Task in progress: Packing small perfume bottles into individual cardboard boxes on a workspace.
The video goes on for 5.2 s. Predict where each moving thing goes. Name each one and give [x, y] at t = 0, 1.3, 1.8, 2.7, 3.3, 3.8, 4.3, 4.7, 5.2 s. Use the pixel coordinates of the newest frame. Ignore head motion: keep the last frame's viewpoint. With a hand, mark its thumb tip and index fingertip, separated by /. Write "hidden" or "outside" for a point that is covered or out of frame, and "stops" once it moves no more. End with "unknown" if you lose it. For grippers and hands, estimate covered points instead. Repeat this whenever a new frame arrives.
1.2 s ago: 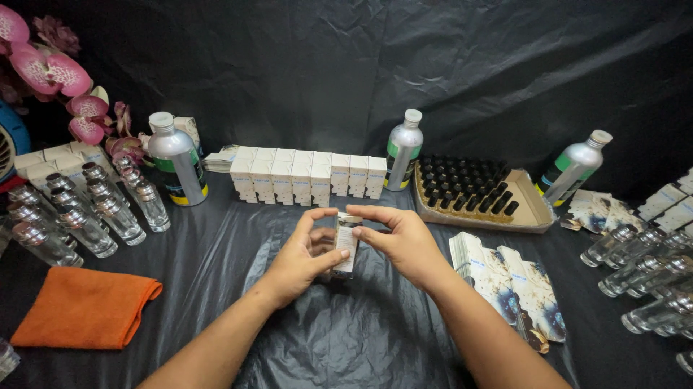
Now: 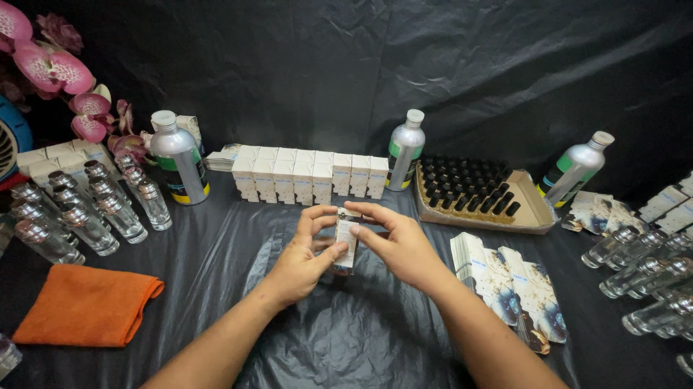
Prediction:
small printed cardboard perfume box: [345, 241] [332, 215] [342, 215] [344, 190] [340, 185] stops
left hand: [347, 247]/[338, 210] [320, 213]/[317, 188] [323, 229]/[319, 202] [339, 196]/[346, 179] [351, 224]/[353, 204] stops
right hand: [351, 228]/[348, 204] [353, 242]/[359, 190] [372, 214]/[365, 216] [382, 227]/[389, 208] [380, 240]/[387, 227] stops

